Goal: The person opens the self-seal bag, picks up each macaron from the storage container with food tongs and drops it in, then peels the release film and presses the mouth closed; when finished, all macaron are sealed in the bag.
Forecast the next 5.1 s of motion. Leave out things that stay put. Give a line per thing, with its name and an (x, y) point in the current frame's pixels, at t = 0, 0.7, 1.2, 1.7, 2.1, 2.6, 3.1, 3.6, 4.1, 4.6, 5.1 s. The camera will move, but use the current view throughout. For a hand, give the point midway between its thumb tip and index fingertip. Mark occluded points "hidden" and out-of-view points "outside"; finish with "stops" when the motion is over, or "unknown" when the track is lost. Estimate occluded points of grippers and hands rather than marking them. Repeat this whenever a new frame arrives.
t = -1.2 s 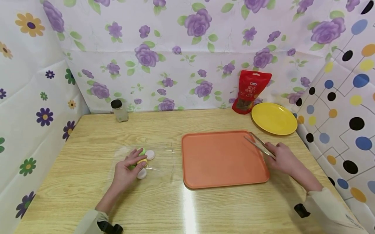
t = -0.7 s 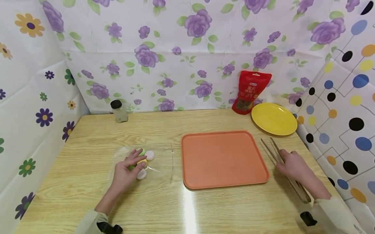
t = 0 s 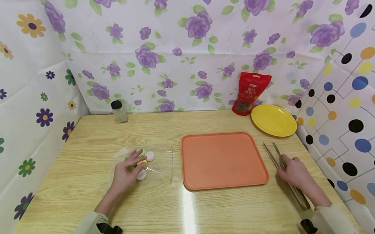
clear self-seal bag of macarons: (143, 164) (143, 165) (143, 169) (143, 168) (147, 167) (152, 161) (169, 137) (185, 151) (200, 185) (201, 193) (199, 199)
left hand: (145, 160) (146, 160) (148, 161) (140, 158) (147, 140) (151, 140) (139, 130) (149, 141) (166, 171) (178, 173) (179, 177)
right hand: (276, 161) (219, 171) (163, 173) (160, 173) (161, 174) (167, 165) (195, 131) (209, 136) (227, 170) (200, 173) (174, 174)

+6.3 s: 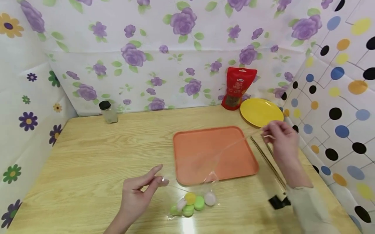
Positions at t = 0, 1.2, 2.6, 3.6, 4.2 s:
clear self-seal bag of macarons: (191, 192) (191, 189) (188, 180) stops
thin clear release film strip: (236, 143) hidden hidden (263, 156) (263, 156)
left hand: (161, 171) (160, 168) (154, 161) (152, 168) (153, 168)
right hand: (262, 123) (208, 162) (214, 154) (217, 160) (218, 161)

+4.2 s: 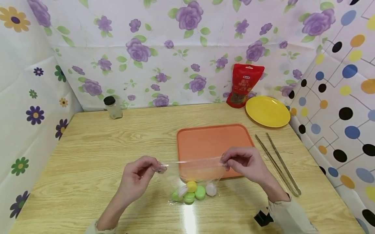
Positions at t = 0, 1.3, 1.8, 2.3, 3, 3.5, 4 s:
clear self-seal bag of macarons: (192, 181) (194, 181) (193, 186) (193, 185) (193, 184) (193, 183) (177, 160)
left hand: (157, 165) (163, 168) (167, 177) (166, 178) (162, 176) (161, 173) (138, 151)
right hand: (222, 160) (210, 154) (169, 178) (195, 170) (219, 165) (220, 163) (202, 141)

